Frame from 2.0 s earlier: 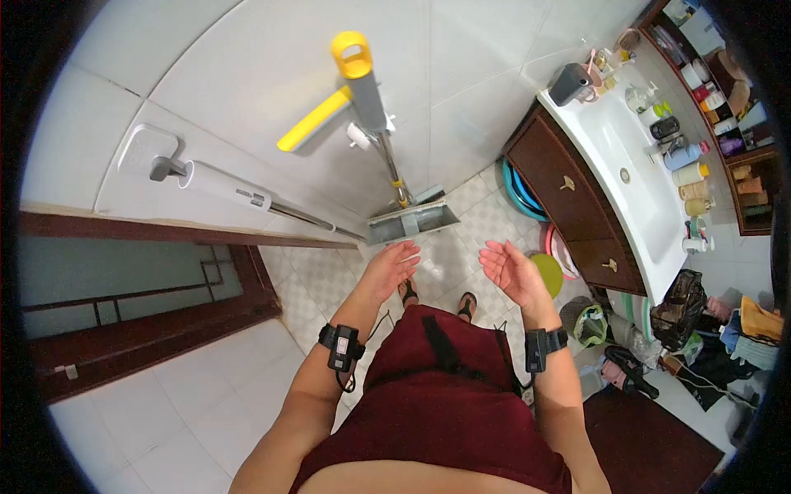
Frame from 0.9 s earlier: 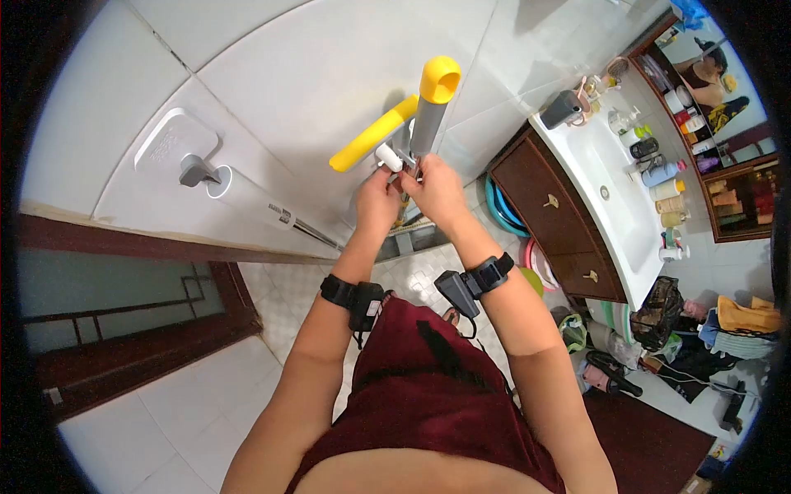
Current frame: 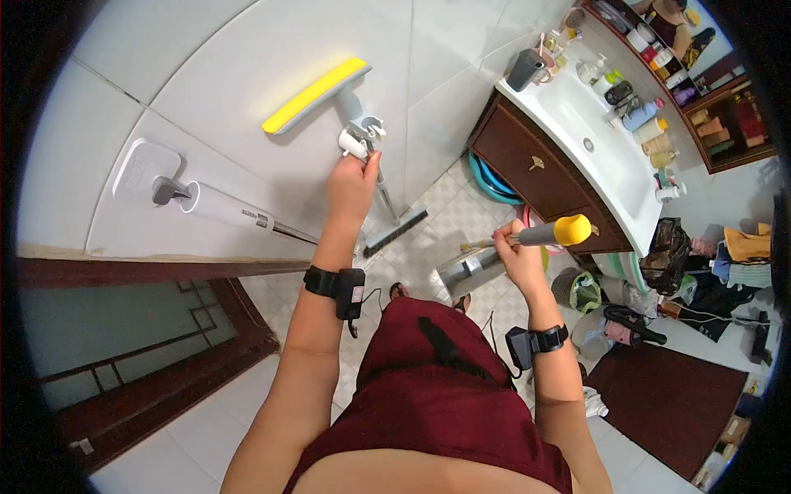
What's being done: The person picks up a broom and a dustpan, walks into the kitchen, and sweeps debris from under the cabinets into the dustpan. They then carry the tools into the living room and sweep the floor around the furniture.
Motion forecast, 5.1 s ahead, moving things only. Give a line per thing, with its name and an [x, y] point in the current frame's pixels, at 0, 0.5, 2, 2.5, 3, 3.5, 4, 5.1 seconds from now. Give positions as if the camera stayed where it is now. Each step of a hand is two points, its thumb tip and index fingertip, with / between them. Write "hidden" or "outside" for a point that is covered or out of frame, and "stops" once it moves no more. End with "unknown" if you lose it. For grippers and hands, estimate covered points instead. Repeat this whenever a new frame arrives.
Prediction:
grey long-handled dustpan with yellow tip: [467, 269] [449, 271] [564, 379] [509, 477] outside outside outside outside
grey broom with yellow T-shaped grip: [377, 175] [373, 171] [573, 389] [541, 488] outside outside outside outside
left hand: [376, 157]/[370, 156] [378, 164]/[369, 161] [579, 396]/[582, 396] outside/[544, 493] outside outside outside outside
right hand: [497, 235]/[505, 238] [497, 240]/[499, 245] [560, 390]/[572, 383] [535, 489]/[539, 486] outside outside outside outside

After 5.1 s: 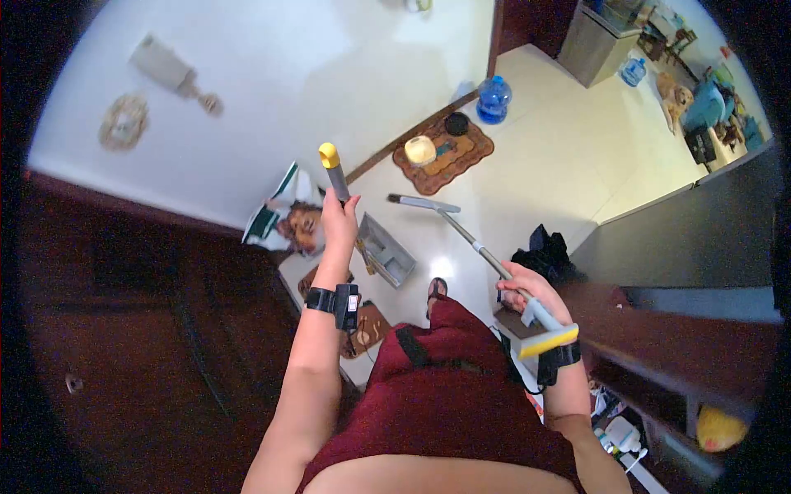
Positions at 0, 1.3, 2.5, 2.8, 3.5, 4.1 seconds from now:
grey long-handled dustpan with yellow tip: [383, 251] [653, 63] [693, 66] [696, 59] [680, 35] [653, 5]
grey broom with yellow T-shaped grip: [482, 251] [671, 100] [712, 96] [709, 85] [694, 46] [665, 16]
left hand: [355, 193]/[342, 191] [643, 39]/[639, 35] [689, 52]/[687, 50] [690, 46]/[689, 44] [672, 22]/[671, 21] outside
right hand: [508, 282]/[500, 270] [674, 106]/[671, 109] [716, 101]/[716, 102] [715, 90]/[714, 91] [700, 51]/[699, 51] [669, 18]/[666, 18]

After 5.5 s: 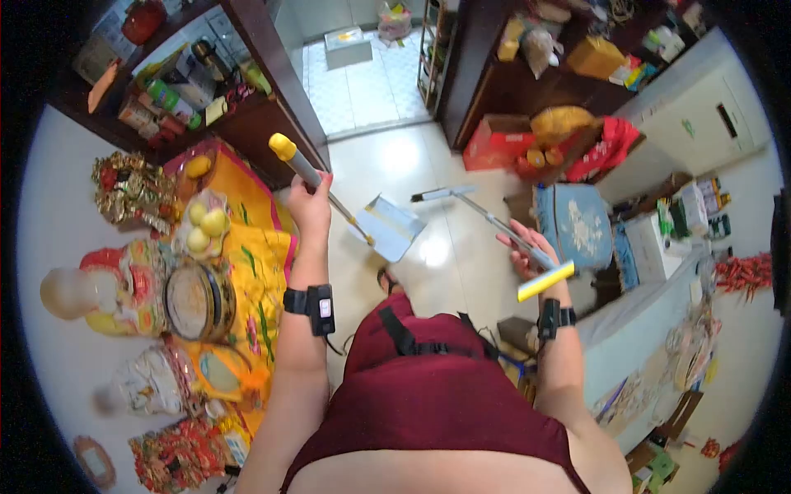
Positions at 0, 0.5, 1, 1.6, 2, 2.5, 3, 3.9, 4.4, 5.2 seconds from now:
grey long-handled dustpan with yellow tip: [388, 228] [359, 73] [342, 6] outside outside outside outside outside outside outside
grey broom with yellow T-shaped grip: [493, 220] [438, 94] [398, 24] outside outside outside outside outside [529, 0] [531, 7]
left hand: [328, 179]/[320, 178] [326, 47]/[321, 46] outside outside outside outside outside outside outside outside
right hand: [530, 237]/[515, 227] [460, 107]/[459, 113] [409, 28]/[413, 32] outside outside outside outside outside [525, 0]/[523, 2] [529, 6]/[530, 10]

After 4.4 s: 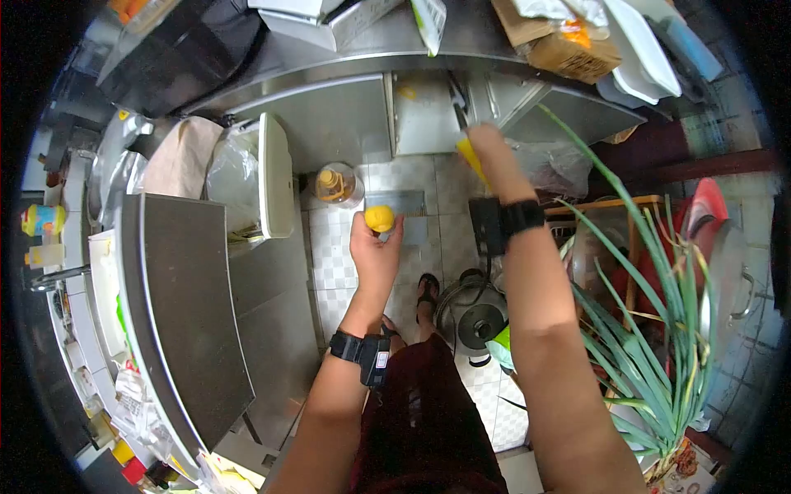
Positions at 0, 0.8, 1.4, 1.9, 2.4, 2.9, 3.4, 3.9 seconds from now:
grey long-handled dustpan with yellow tip: [398, 216] [383, 199] [404, 189] [402, 191] [408, 190] [408, 188] [401, 188] [411, 187]
grey broom with yellow T-shaped grip: [460, 114] [449, 106] [470, 102] [469, 100] [465, 108] [458, 93] [464, 89] [481, 117]
left hand: [399, 218]/[384, 223] [378, 218]/[372, 222] [391, 217]/[383, 223] [393, 223]/[386, 228] [399, 226]/[390, 230] [395, 230]/[386, 234] [389, 232]/[381, 238] [387, 228]/[380, 232]
right hand: [464, 132]/[460, 140] [467, 125]/[467, 121] [489, 119]/[496, 112] [491, 116]/[496, 110] [482, 123]/[488, 124] [474, 109]/[476, 108] [475, 98]/[482, 98] [504, 138]/[508, 136]

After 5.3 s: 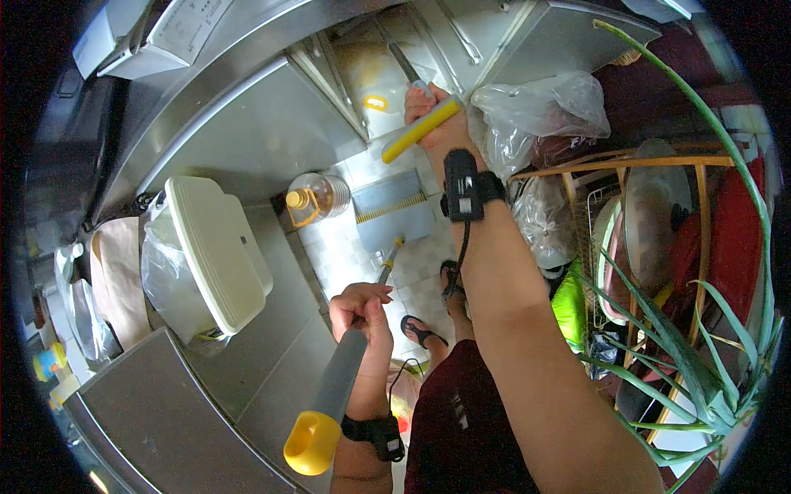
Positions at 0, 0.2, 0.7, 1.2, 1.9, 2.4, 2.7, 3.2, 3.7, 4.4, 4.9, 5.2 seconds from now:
grey long-handled dustpan with yellow tip: [393, 214] [393, 217] [393, 218] [396, 215] [396, 212] [396, 207] [397, 207] [394, 212] [396, 217] [390, 221] [411, 229] [414, 241]
grey broom with yellow T-shaped grip: [404, 64] [412, 73] [413, 78] [416, 83] [426, 101] [435, 136] [420, 93] [404, 88] [402, 87] [377, 90] [392, 99] [397, 122]
left hand: [374, 298]/[364, 303] [379, 299]/[369, 304] [379, 299]/[368, 306] [382, 297]/[373, 305] [381, 293]/[369, 300] [383, 288]/[373, 297] [378, 287]/[367, 294] [380, 286]/[367, 293] [379, 289]/[365, 297] [374, 294]/[362, 298] [375, 312]/[357, 313] [378, 320]/[360, 319]
right hand: [431, 81]/[420, 89] [454, 97]/[433, 97] [458, 111]/[443, 113] [461, 114]/[446, 125] [470, 157]/[444, 149] [487, 203]/[470, 207] [461, 140]/[446, 142] [441, 130]/[420, 125] [437, 129]/[422, 132] [390, 123]/[383, 136] [407, 126]/[395, 132] [418, 156]/[413, 165]

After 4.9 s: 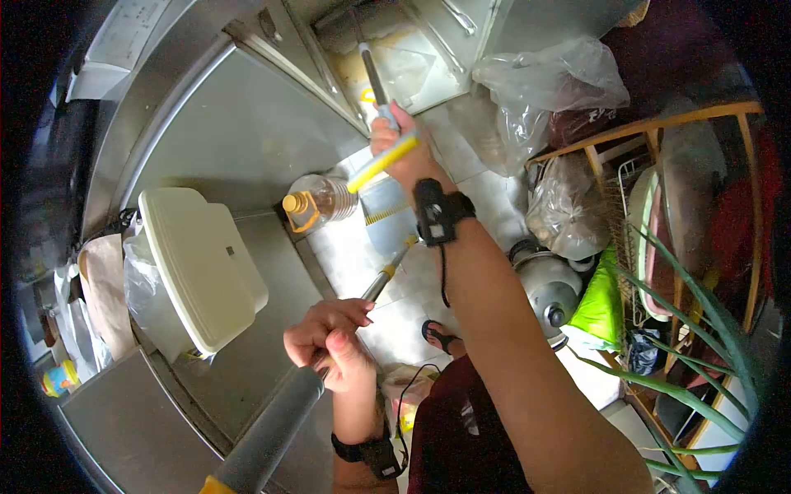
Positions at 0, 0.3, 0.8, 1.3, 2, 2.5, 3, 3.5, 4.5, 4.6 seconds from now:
grey long-handled dustpan with yellow tip: [388, 220] [393, 235] [384, 229] [385, 220] [372, 217] [370, 294] [382, 203] [378, 211] [393, 150] [395, 149]
grey broom with yellow T-shaped grip: [372, 74] [383, 100] [383, 91] [394, 117] [353, 69] [335, 72] [422, 89] [428, 110] [432, 41] [427, 56]
left hand: [340, 335]/[325, 334] [343, 345]/[328, 342] [330, 351]/[320, 344] [338, 343]/[328, 343] [344, 336]/[335, 344] [343, 343]/[332, 350] [335, 336]/[329, 344] [326, 301]/[342, 308] [398, 168]/[396, 187] [397, 171]/[397, 191]
right hand: [394, 103]/[381, 111] [412, 137]/[407, 148] [411, 125]/[403, 136] [435, 175]/[423, 172] [372, 100]/[363, 119] [342, 104]/[335, 115] [492, 143]/[476, 155] [506, 173]/[489, 182] [476, 84]/[493, 77] [460, 101]/[479, 94]

